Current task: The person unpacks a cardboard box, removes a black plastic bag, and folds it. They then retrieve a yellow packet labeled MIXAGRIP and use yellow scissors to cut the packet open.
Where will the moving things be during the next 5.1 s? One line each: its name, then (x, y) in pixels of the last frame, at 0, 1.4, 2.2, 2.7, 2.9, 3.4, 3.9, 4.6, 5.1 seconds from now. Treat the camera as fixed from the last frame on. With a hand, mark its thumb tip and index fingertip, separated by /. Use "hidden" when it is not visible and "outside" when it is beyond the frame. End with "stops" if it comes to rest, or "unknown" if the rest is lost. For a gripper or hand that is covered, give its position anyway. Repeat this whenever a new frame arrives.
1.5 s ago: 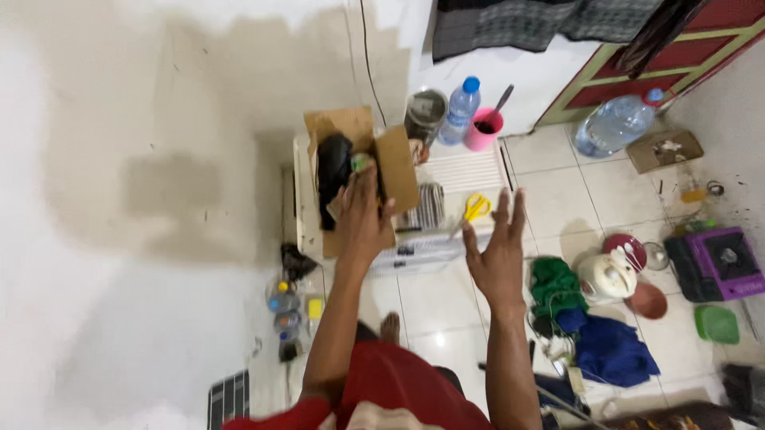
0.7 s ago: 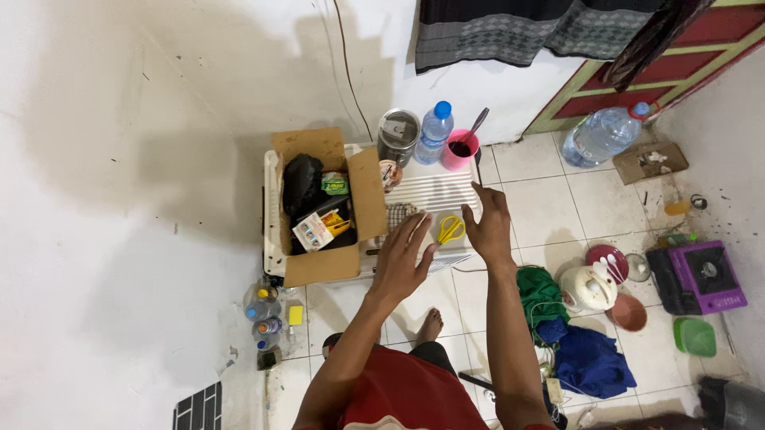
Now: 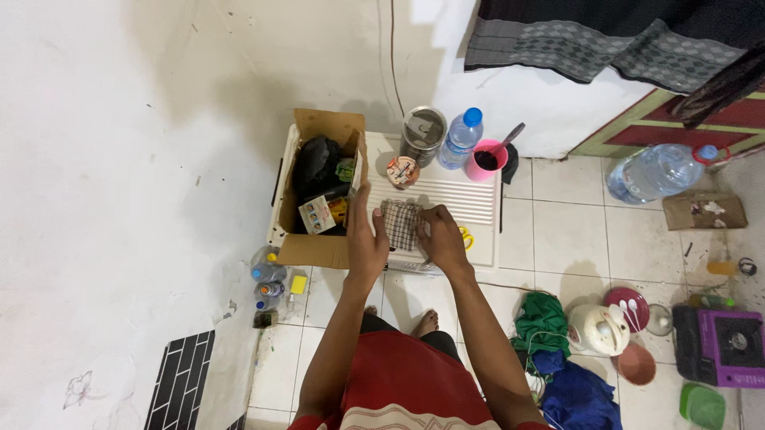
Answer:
open cardboard box: (323, 189) (324, 183) (309, 185) (311, 185) (304, 185) (297, 187) stops
black plastic bag: (316, 164) (316, 164) (316, 164) (316, 164) (316, 164) (300, 155) (292, 148) (318, 181) (318, 188)
left hand: (377, 209)/(366, 183) (363, 239)/(353, 205) (307, 207)/(275, 174) (282, 219)/(270, 197) (276, 221)/(267, 198) (303, 183)/(266, 145) (268, 174)/(260, 140) (307, 226)/(288, 179) (330, 241)/(328, 216)
right hand: (418, 227)/(419, 213) (446, 257)/(446, 233) (419, 234)/(421, 212) (358, 211)/(365, 199) (352, 209)/(359, 194) (348, 207)/(362, 180) (376, 215)/(384, 196) (407, 250)/(412, 238) (398, 277)/(402, 266)

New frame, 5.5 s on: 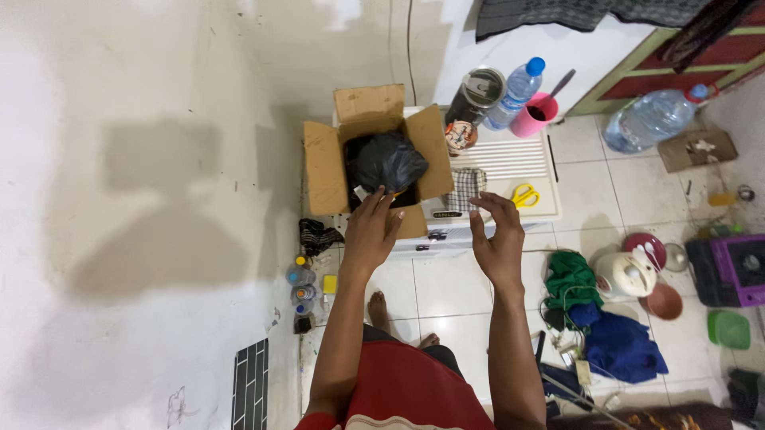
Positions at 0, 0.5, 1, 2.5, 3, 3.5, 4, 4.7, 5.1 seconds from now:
black plastic bag: (388, 161) (379, 155) (371, 151) (447, 181) (438, 179) (437, 177) (471, 174) (487, 180) (498, 224)
left hand: (401, 214)/(390, 194) (373, 193)/(362, 171) (351, 163)/(358, 165) (397, 198)/(391, 166) (387, 175)/(398, 182) (377, 181)/(380, 188) (397, 179)/(395, 139) (390, 149)/(387, 140) (450, 191)/(424, 132)
right hand: (474, 213)/(475, 201) (387, 162)/(408, 123) (392, 178)/(389, 153) (484, 183)/(492, 163) (484, 218)/(502, 137) (471, 188)/(531, 140) (528, 202)/(532, 180) (593, 192)/(603, 182) (584, 211)/(588, 198)

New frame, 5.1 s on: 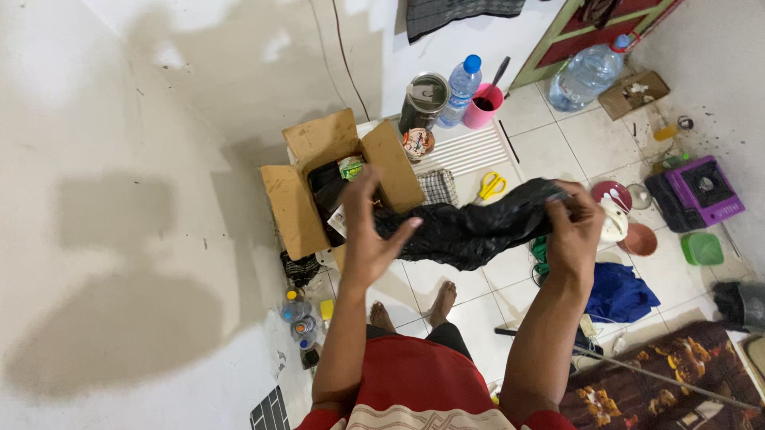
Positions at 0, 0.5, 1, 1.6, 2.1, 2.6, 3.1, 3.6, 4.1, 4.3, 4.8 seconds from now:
black plastic bag: (472, 229) (515, 280) (582, 301) (584, 273) (570, 283) (548, 266) (545, 260) (547, 266) (619, 295) (624, 291) (573, 280)
left hand: (418, 220)/(378, 172) (473, 228)/(478, 241) (558, 275)/(556, 283) (532, 231)/(530, 205) (531, 220)/(525, 213) (598, 235)/(598, 211) (537, 210)/(535, 194) (474, 230)/(448, 219) (583, 314)/(597, 235) (583, 277)/(597, 247) (555, 256)/(561, 244)
right hand: (548, 200)/(548, 188) (601, 267)/(601, 239) (686, 322)/(646, 252) (647, 299)/(652, 264) (628, 317)/(640, 295) (542, 298)/(571, 267) (564, 275)/(604, 259) (618, 273)/(637, 263) (620, 277)/(625, 250) (607, 282)/(640, 247) (667, 267)/(676, 240)

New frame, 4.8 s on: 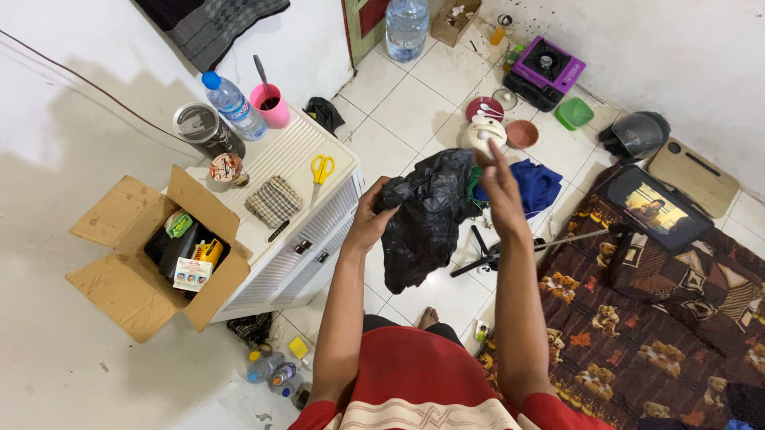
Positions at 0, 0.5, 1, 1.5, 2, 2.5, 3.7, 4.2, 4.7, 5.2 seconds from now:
black plastic bag: (427, 215) (431, 209) (439, 212) (468, 220) (447, 212) (439, 214) (428, 226) (408, 237) (409, 215) (393, 220)
left hand: (403, 202)/(401, 188) (378, 173)/(376, 183) (382, 180)/(378, 172) (461, 198)/(453, 161) (447, 185)/(446, 178) (453, 192)/(450, 183) (373, 175)/(369, 172) (348, 171)/(352, 171) (331, 168)/(329, 166) (325, 169)/(322, 170)
right hand: (487, 166)/(490, 138) (491, 169)/(488, 175) (509, 171)/(502, 165) (461, 192)/(475, 184) (443, 223)/(468, 193) (438, 225)/(460, 204) (450, 236)/(467, 226) (450, 256)/(468, 246) (456, 246)/(475, 214) (445, 248)/(449, 218)

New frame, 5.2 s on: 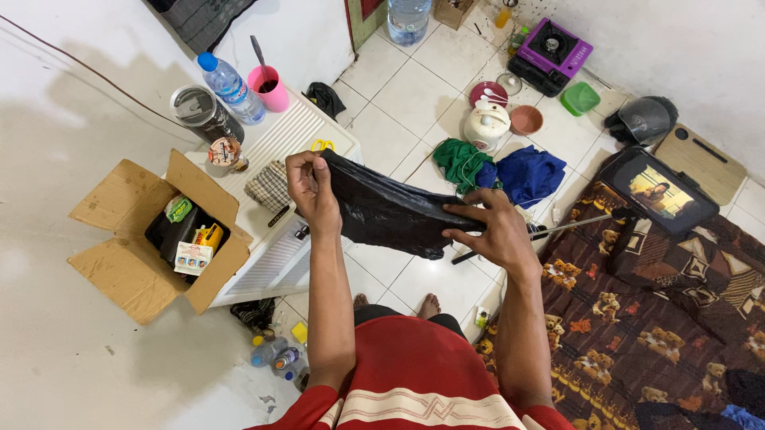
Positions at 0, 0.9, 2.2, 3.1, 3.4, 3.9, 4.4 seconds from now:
black plastic bag: (392, 210) (395, 228) (381, 236) (401, 197) (394, 211) (391, 219) (396, 222)
left hand: (322, 160)/(318, 160) (342, 161)/(341, 153) (383, 170)/(380, 169) (359, 174)/(359, 173) (341, 175)/(345, 175) (336, 176)/(345, 176) (358, 178)/(363, 179)
right hand: (444, 238)/(448, 208) (454, 232)/(454, 216) (402, 228)/(400, 220) (393, 225)/(398, 211) (402, 220)/(406, 210) (390, 226)/(399, 214) (382, 206)/(392, 193)

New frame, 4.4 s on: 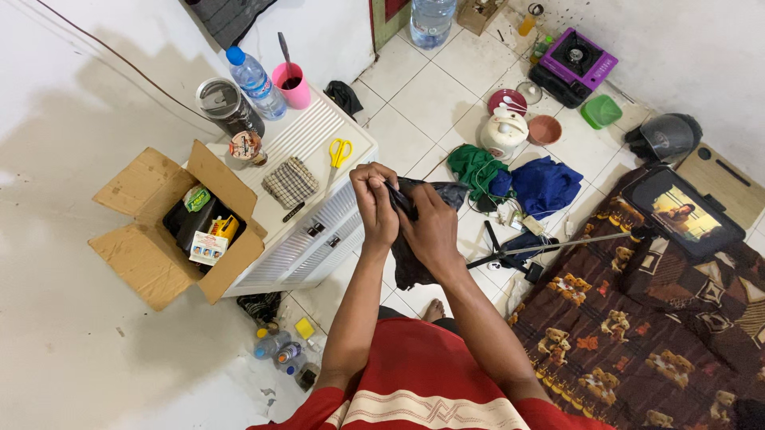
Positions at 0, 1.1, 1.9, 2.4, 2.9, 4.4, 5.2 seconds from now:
black plastic bag: (410, 225) (390, 203) (392, 204) (409, 214) (421, 210) (414, 222) (426, 208)
left hand: (376, 177)/(380, 179) (322, 140)/(323, 142) (323, 142)/(329, 146) (378, 153)/(359, 146) (401, 180)/(380, 148) (403, 183)/(403, 158) (418, 179)/(419, 156)
right hand: (397, 207)/(408, 195) (440, 221)/(435, 202) (411, 252)/(416, 243) (428, 203)/(444, 180) (438, 194)/(445, 167) (436, 182)/(475, 142) (426, 187)/(434, 190)

